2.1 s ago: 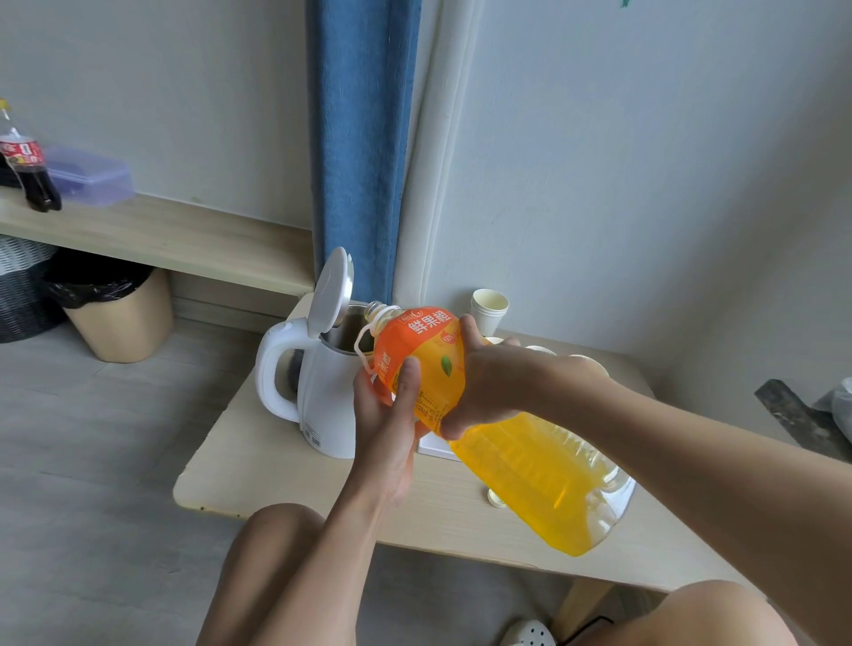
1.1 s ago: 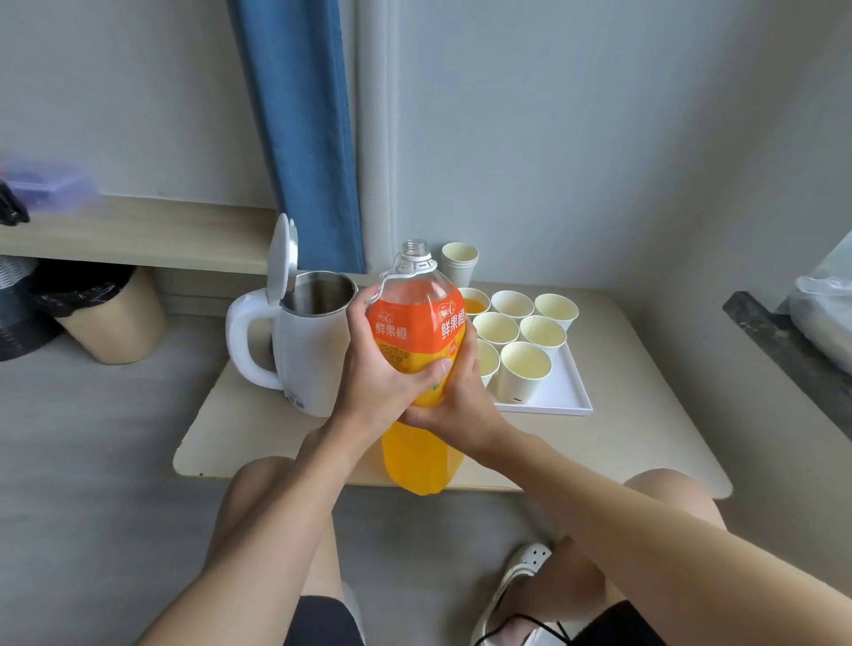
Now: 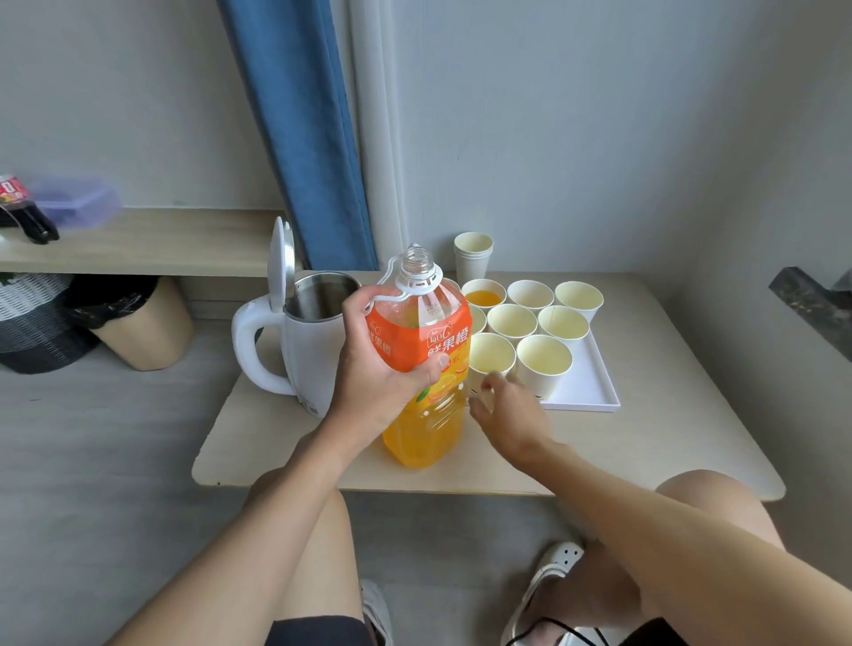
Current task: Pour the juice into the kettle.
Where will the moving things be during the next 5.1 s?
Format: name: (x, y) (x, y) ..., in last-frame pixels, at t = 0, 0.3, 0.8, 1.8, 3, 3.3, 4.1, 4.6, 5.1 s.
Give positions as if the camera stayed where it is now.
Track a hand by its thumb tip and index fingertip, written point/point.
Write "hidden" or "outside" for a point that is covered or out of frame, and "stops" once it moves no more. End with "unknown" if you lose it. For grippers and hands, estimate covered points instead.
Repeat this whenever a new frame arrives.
white bottle cap: (485, 397) (495, 258) (410, 251) (413, 246) hidden hidden hidden hidden hidden
right hand: (476, 394)/(485, 387) (479, 253)/(482, 253) (403, 251)/(409, 248) (421, 254)/(402, 256) (380, 250)/(418, 253) (381, 251)/(420, 252) (394, 227)/(431, 249) (387, 231)/(424, 249) (382, 235)/(422, 243)

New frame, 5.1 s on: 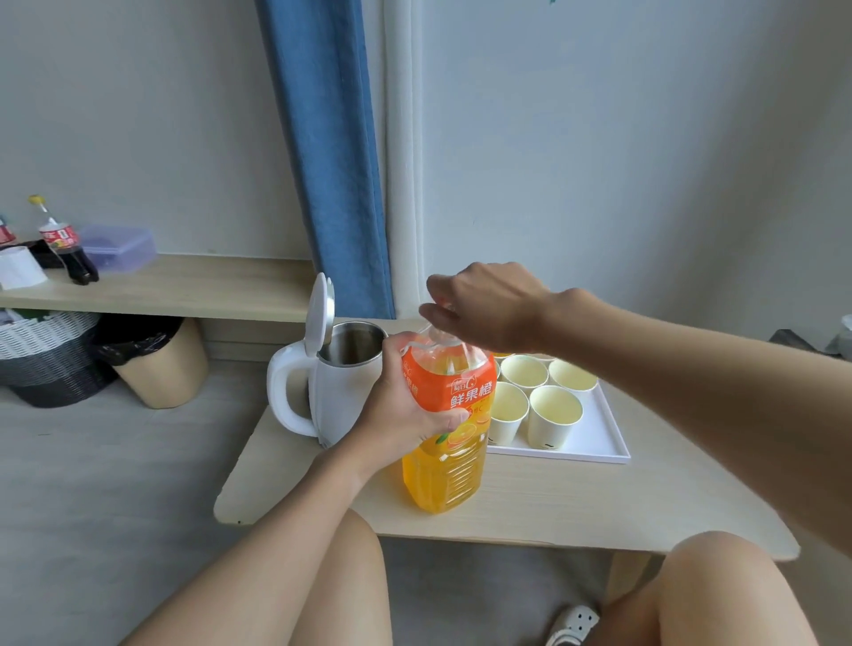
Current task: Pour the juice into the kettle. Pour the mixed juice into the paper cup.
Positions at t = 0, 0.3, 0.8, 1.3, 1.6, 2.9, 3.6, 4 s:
large orange juice bottle: (446, 421) (449, 419) (448, 420) (436, 369) (434, 289) (421, 285) stops
left hand: (465, 413)/(426, 340) (467, 414)/(426, 338) (476, 414)/(428, 338) (472, 391)/(409, 314) (464, 305)/(413, 261) (419, 248)/(419, 247) (365, 237)/(387, 217) (302, 354)/(326, 299)
right hand: (420, 291)/(454, 299) (433, 284)/(462, 305) (430, 298)/(458, 316) (414, 221)/(440, 231) (416, 128)/(443, 139) (406, 213)/(417, 210) (393, 245)/(394, 241) (363, 329)/(335, 299)

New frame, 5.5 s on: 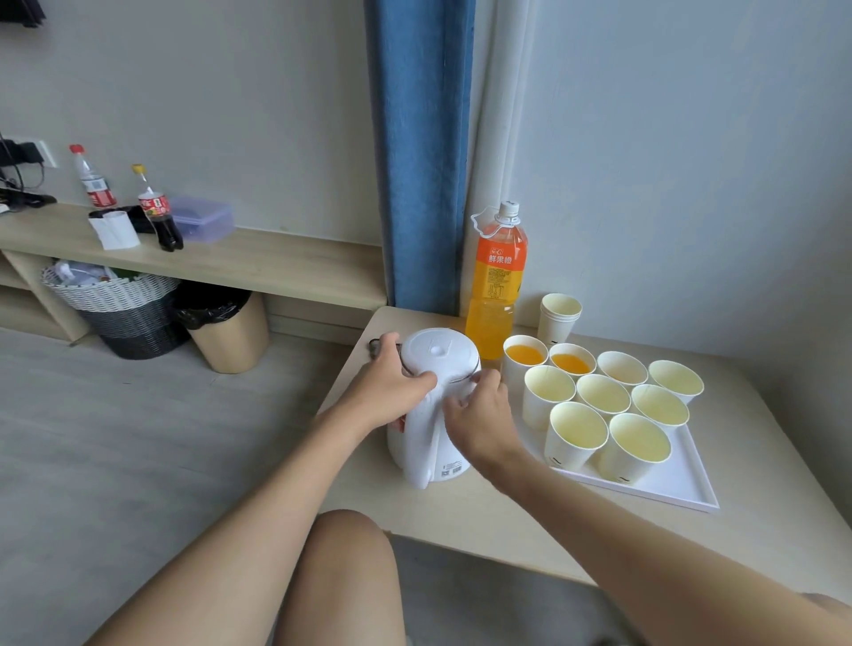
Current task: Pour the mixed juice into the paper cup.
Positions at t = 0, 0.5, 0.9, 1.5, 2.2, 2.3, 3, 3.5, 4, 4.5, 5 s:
white electric kettle: (433, 405) (439, 401) (462, 379) (666, 320) (740, 337) (738, 343) (745, 384) (745, 390) stops
left hand: (426, 378)/(408, 339) (396, 397)/(404, 381) (427, 355)/(436, 355) (659, 331)/(629, 297) (746, 381)/(684, 324) (745, 390)/(688, 334) (745, 420)/(700, 375) (743, 425)/(708, 385) stops
right hand: (453, 395)/(464, 383) (425, 429)/(439, 415) (499, 373)/(503, 369) (744, 238)/(759, 271) (813, 244)/(834, 267) (809, 248)/(827, 273) (772, 283)/(807, 306) (749, 285)/(804, 311) (738, 289)/(784, 311) (735, 289)/(778, 306) (732, 289)/(780, 305)

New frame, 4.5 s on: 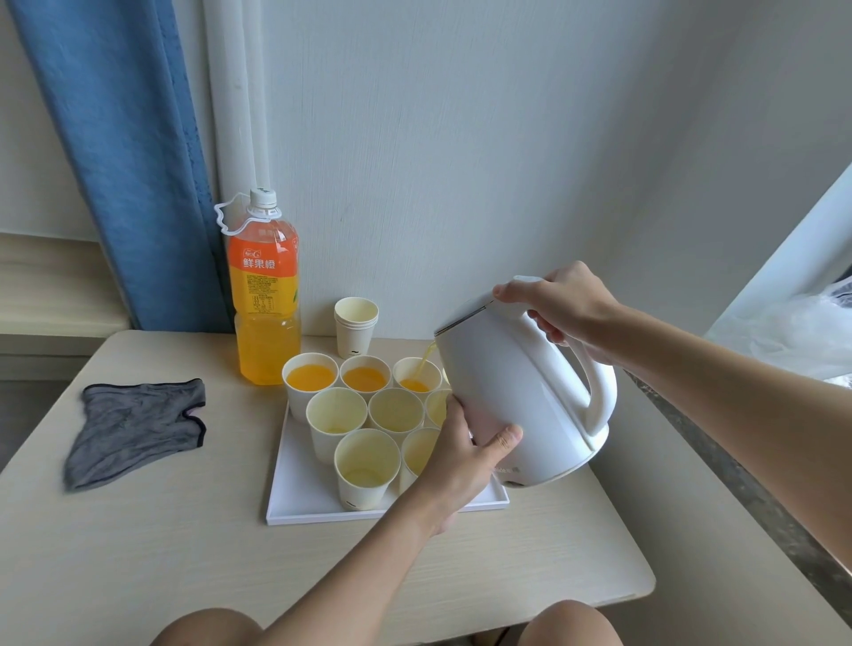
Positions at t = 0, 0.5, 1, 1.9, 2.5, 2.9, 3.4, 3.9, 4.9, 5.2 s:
white electric kettle: (520, 386) (521, 385) (520, 386) (520, 385) (519, 382) (517, 377) (545, 389) (553, 400) (558, 402) (560, 403)
left hand: (515, 427)/(489, 393) (515, 427)/(489, 392) (515, 427)/(489, 393) (513, 426)/(489, 393) (512, 423)/(488, 391) (507, 422)/(482, 380) (531, 436)/(510, 396) (547, 438)/(522, 409) (548, 441)/(527, 420) (549, 438)/(529, 415)
right hand: (495, 292)/(532, 307) (493, 292)/(532, 307) (491, 293)/(529, 308) (491, 291)/(530, 307) (489, 289)/(527, 306) (512, 284)/(546, 304) (541, 298)/(575, 322) (532, 310)/(571, 329) stops

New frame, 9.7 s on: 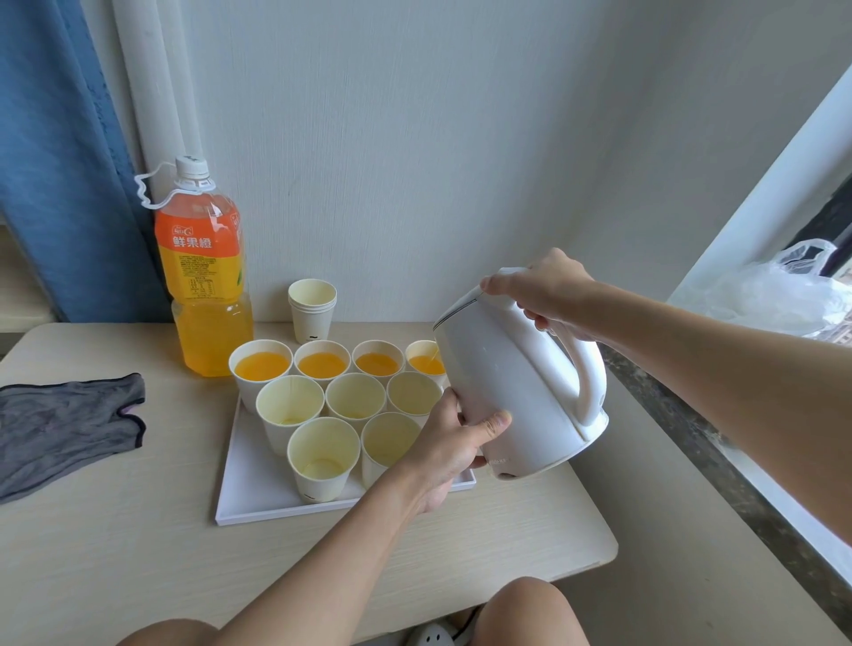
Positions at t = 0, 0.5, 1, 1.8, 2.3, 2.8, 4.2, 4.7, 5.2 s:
white electric kettle: (519, 377) (520, 379) (524, 391) (515, 414) (520, 415) stops
left hand: (510, 415)/(493, 393) (511, 413)/(494, 391) (512, 422)/(487, 391) (498, 427)/(482, 420) (502, 430)/(487, 418) (504, 431)/(488, 419) (503, 432)/(489, 422) (506, 434)/(489, 422) (498, 431)/(488, 422)
right hand: (486, 284)/(520, 296) (492, 287)/(527, 301) (506, 291)/(548, 311) (467, 315)/(507, 329) (473, 319)/(510, 333) stops

